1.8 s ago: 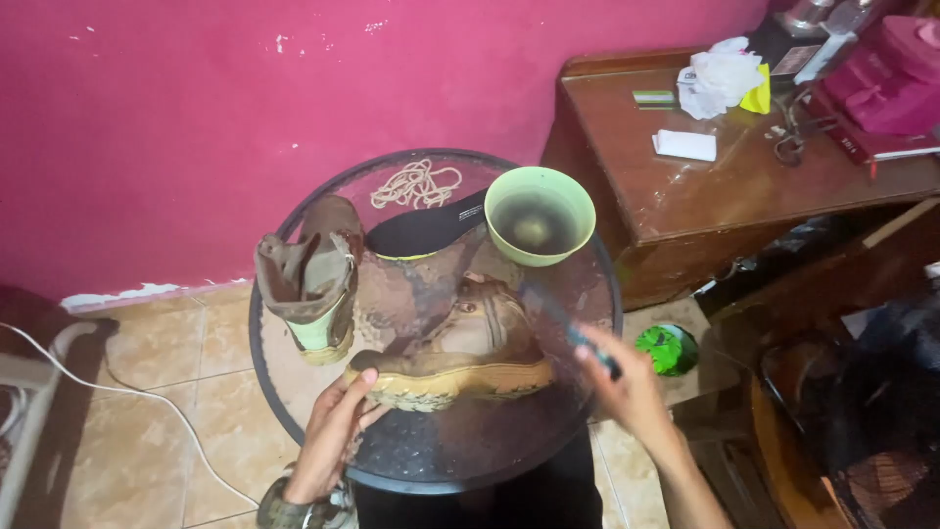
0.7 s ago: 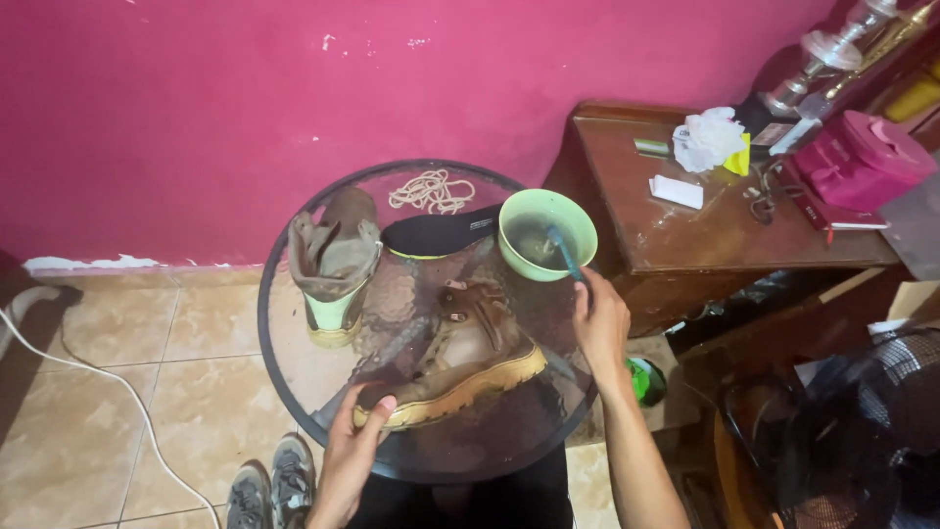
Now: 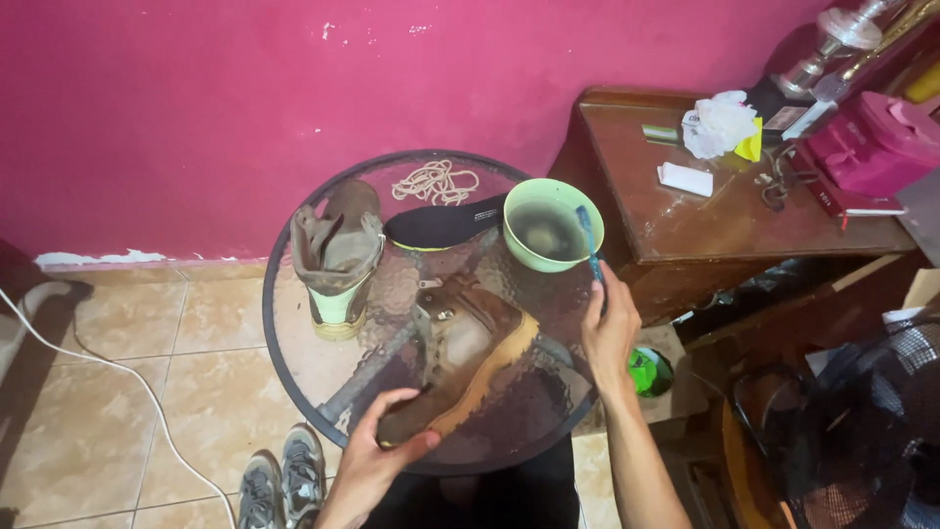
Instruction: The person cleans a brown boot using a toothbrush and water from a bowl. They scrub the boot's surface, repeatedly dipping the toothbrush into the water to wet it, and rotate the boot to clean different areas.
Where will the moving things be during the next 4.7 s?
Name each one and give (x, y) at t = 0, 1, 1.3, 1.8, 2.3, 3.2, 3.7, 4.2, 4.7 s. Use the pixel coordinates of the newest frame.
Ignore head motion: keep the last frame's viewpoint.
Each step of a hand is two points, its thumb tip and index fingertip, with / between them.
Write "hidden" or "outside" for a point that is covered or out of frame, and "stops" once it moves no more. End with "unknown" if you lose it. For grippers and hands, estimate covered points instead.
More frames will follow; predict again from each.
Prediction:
blue toothbrush: (592, 248) (589, 253) (595, 252) (580, 265) (482, 398) (516, 392) (530, 389) (523, 389) (522, 378)
left hand: (438, 432)/(421, 395) (444, 439)/(423, 405) (434, 431)/(407, 397) stops
right hand: (599, 286)/(601, 263) (598, 289)/(601, 269) (601, 293)/(604, 271) (590, 298)/(589, 278) (527, 414)/(510, 415) (542, 450)/(532, 422) (562, 434)/(550, 421) (551, 447)/(540, 423) (549, 419)/(565, 449)

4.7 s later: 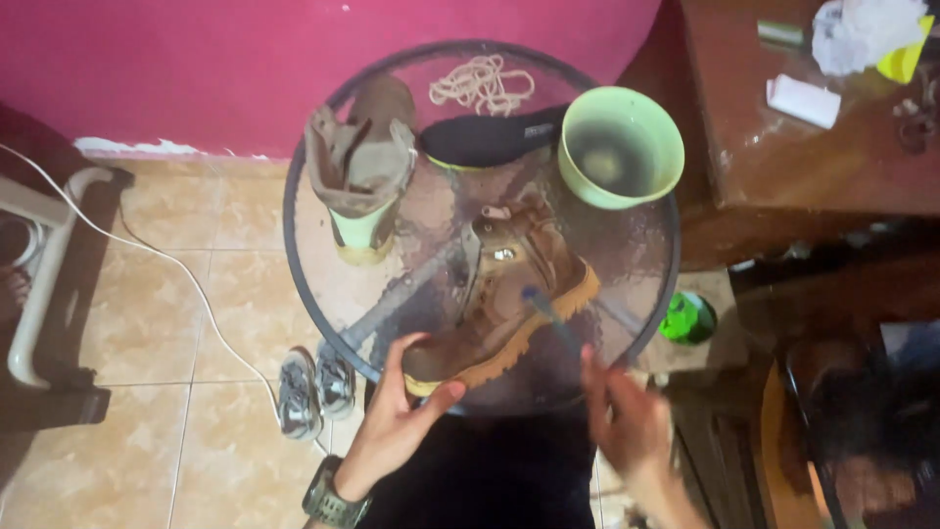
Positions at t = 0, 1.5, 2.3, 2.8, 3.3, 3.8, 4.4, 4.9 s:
blue toothbrush: (561, 326) (543, 293) (512, 346) (523, 349) (520, 351) (543, 322) (512, 349) (482, 371)
left hand: (459, 382)/(433, 333) (466, 385)/(436, 337) (466, 391)/(438, 339) (462, 383)/(436, 335) (451, 376)/(431, 337) (442, 370)/(427, 335) (441, 368)/(427, 337) (454, 381)/(434, 342)
right hand: (586, 374)/(599, 405) (600, 334)/(575, 302) (575, 382)/(535, 357) (576, 388)/(552, 358) (562, 405)/(548, 375) (569, 376)/(565, 348) (555, 397)/(541, 371) (534, 413)/(519, 388)

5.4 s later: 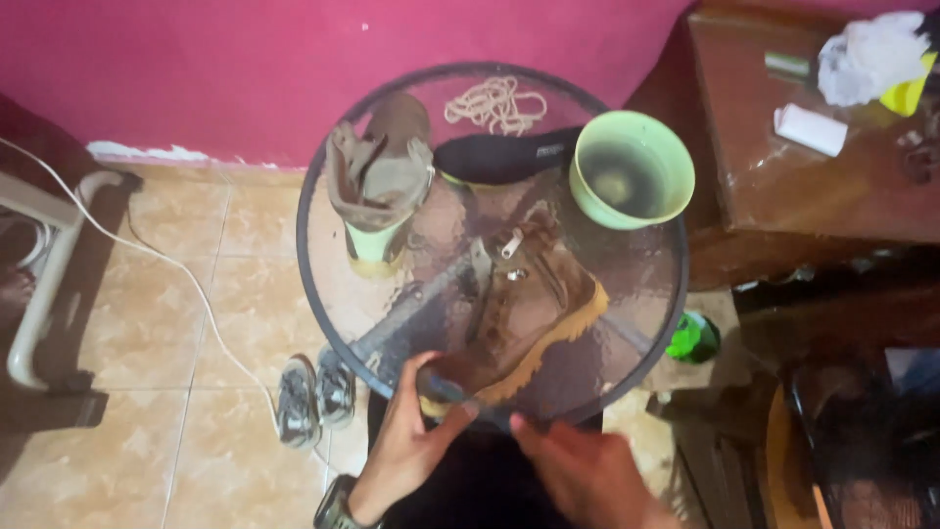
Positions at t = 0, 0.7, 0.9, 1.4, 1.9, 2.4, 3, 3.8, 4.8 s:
brown boot with tan sole: (521, 314) (518, 311) (515, 310) (517, 313) (521, 318) (526, 321) stops
blue toothbrush: (477, 407) (478, 393) (475, 393) (476, 410) (499, 418) (516, 379) (507, 391) (550, 386) (492, 401)
left hand: (471, 404)/(441, 353) (471, 401)/(439, 353) (470, 400)/(434, 352) (468, 409)/(426, 345) (477, 419)/(439, 353) (482, 417)/(444, 355) (489, 425)/(442, 352) stops
right hand: (541, 456)/(519, 424) (535, 426)/(513, 405) (534, 429)/(511, 405) (536, 441)/(512, 418) (561, 459)/(536, 435) (567, 422)/(548, 398) (558, 435)/(533, 406) (604, 431)/(579, 407) (548, 444)/(523, 419)

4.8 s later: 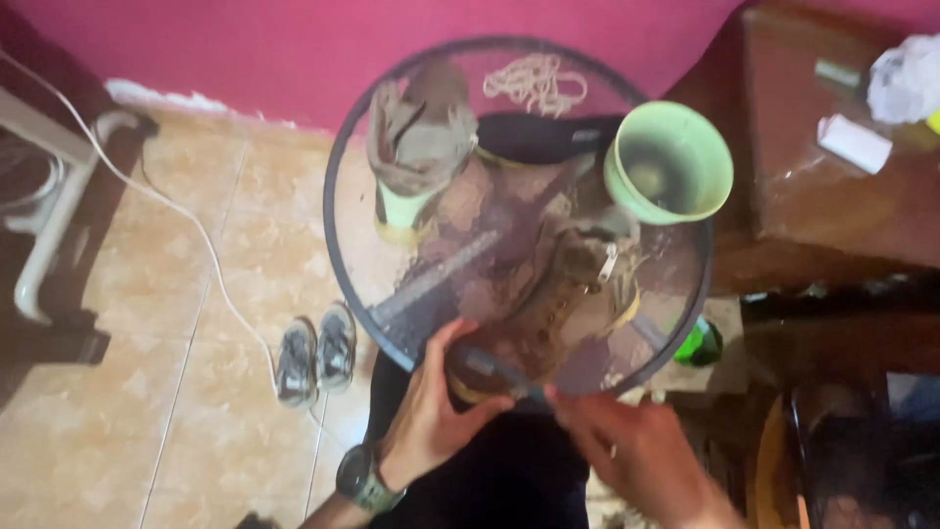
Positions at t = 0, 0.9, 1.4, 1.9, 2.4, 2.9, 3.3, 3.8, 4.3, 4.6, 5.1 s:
brown boot with tan sole: (558, 310) (553, 312) (552, 312) (556, 321) (568, 330) (570, 334) (568, 333) (569, 322) (562, 315) (548, 310) (529, 288)
blue toothbrush: (514, 378) (519, 384) (499, 392) (520, 365) (504, 409) (513, 390) (549, 360) (539, 380) (547, 391) (568, 366) (557, 335)
left hand: (510, 402)/(464, 320) (507, 400)/(456, 316) (510, 406)/(452, 314) (512, 411)/(431, 314) (518, 411)/(441, 322) (516, 412)/(450, 321) (510, 411)/(460, 323) (512, 405)/(485, 335) (509, 397)/(478, 330) (502, 388)/(470, 323) (463, 351)/(459, 300)
right hand: (566, 425)/(545, 398) (573, 422)/(554, 398) (562, 435)/(530, 405) (569, 406)/(545, 377) (585, 457)/(536, 423) (568, 429)/(540, 400) (589, 407)/(579, 378) (574, 437)/(565, 395) (583, 442)/(574, 417) (602, 404)/(596, 393) (576, 375)/(574, 349)

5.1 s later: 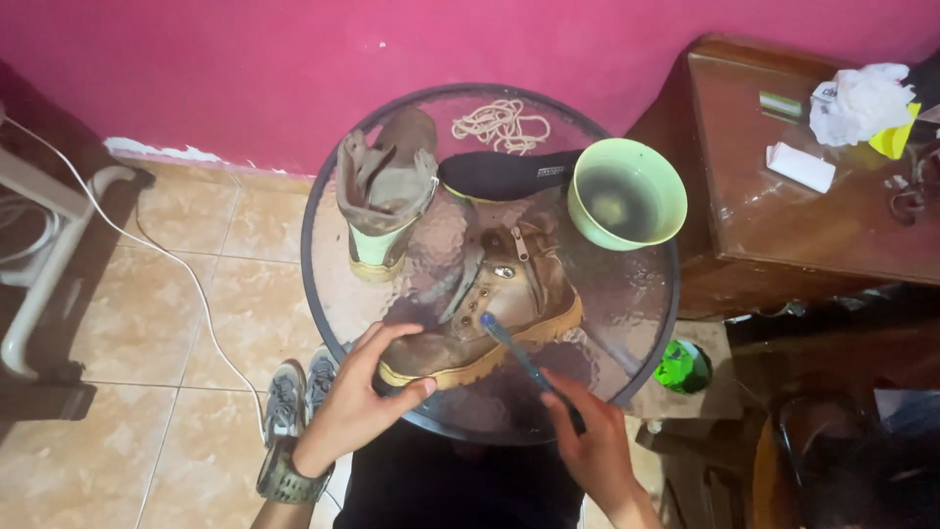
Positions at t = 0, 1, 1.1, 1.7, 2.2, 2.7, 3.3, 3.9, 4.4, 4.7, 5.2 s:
brown boot with tan sole: (492, 316) (502, 313) (499, 312) (507, 334) (512, 333) (512, 325) (519, 332) (511, 325) stops
blue toothbrush: (526, 361) (498, 358) (503, 353) (519, 376) (531, 367) (526, 380) (546, 359) (548, 354) (543, 359) (544, 356) (550, 337)
left hand: (430, 381)/(425, 331) (462, 361)/(457, 322) (458, 365)/(451, 326) (470, 389)/(464, 350) (468, 387)/(466, 347) (468, 379)/(461, 340) (475, 387)/(487, 328) (473, 374)/(483, 318) stops
right hand: (547, 401)/(543, 374) (533, 388)/(517, 361) (531, 375)/(523, 351) (546, 412)/(540, 383) (561, 412)/(554, 378) (546, 418)/(544, 389) (564, 396)/(564, 375) (572, 398)/(567, 373) (564, 400)/(555, 372) (570, 398)/(561, 371) (570, 375)/(570, 358)

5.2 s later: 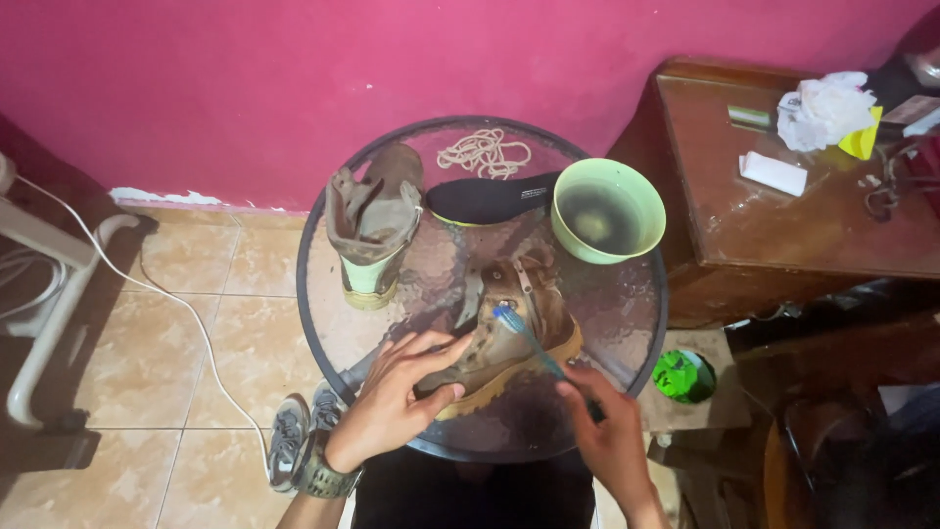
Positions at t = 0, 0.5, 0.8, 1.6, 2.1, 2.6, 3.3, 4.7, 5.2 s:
blue toothbrush: (540, 353) (551, 357) (535, 381) (542, 354) (523, 365) (517, 366) (509, 373) (552, 358) (550, 353)
left hand: (462, 388)/(473, 337) (461, 385)/(473, 332) (466, 399)/(482, 334) (460, 380)/(483, 313) (457, 383)/(479, 313) (455, 381)/(477, 308) (454, 385)/(482, 309) (459, 386)/(483, 313) (460, 391)/(486, 316)
right hand: (561, 389)/(560, 373) (569, 394)/(566, 373) (554, 412)/(549, 390) (561, 392)/(558, 365) (541, 398)/(538, 372) (539, 400)/(535, 382) (539, 408)/(531, 385) (569, 393)/(567, 377) (564, 393)/(561, 389)

